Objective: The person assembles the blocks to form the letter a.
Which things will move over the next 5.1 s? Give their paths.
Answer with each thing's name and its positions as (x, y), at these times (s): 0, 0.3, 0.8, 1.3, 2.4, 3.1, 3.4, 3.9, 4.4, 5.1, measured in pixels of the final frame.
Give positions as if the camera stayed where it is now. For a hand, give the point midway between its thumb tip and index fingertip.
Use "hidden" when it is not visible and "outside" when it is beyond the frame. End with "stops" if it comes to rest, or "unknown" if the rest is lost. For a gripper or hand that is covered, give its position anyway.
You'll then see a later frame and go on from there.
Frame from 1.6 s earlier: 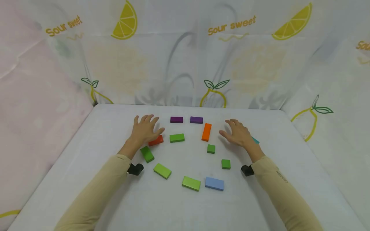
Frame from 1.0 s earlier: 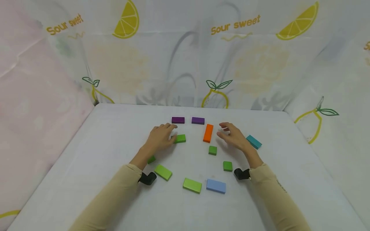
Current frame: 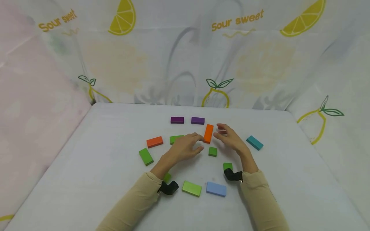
left hand: (201, 146) (204, 149) (209, 152) (208, 154) (206, 152) stops

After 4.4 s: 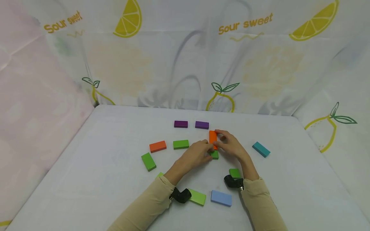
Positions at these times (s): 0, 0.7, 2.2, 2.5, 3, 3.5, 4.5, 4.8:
left hand: (209, 156) (210, 156) (210, 153) (205, 145) (203, 131) (203, 128) unknown
right hand: (212, 137) (212, 137) (211, 145) (212, 146) (211, 144) (212, 143) stops

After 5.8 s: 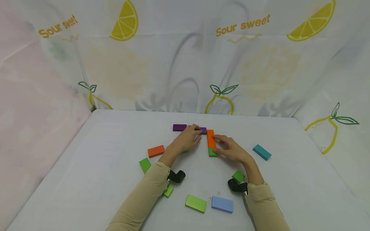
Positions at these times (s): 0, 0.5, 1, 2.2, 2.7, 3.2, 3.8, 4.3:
left hand: (199, 135) (199, 136) (199, 136) (182, 127) (180, 127) (181, 128) (183, 128) (184, 129)

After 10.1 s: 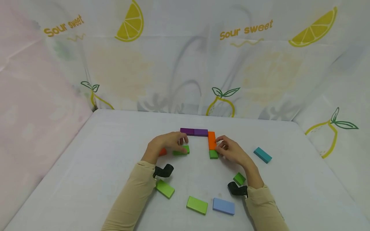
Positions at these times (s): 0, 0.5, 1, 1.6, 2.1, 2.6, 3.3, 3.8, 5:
green rectangular block: (183, 150) (185, 150) (189, 151) (195, 152) (198, 152) (200, 153) stops
left hand: (183, 149) (184, 151) (188, 153) (194, 154) (197, 154) (200, 155) (202, 155) stops

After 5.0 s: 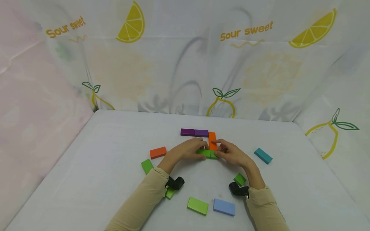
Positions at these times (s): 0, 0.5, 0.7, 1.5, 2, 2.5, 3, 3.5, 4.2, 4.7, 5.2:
red-orange block: (158, 153) (158, 153) (158, 153) (158, 153) (158, 153) (158, 153) (163, 152) (164, 151) (166, 149) (172, 150) (175, 152)
left hand: (204, 155) (204, 155) (204, 156) (200, 150) (177, 145) (163, 151) (156, 156) (156, 154) (160, 153) (165, 153) (169, 154)

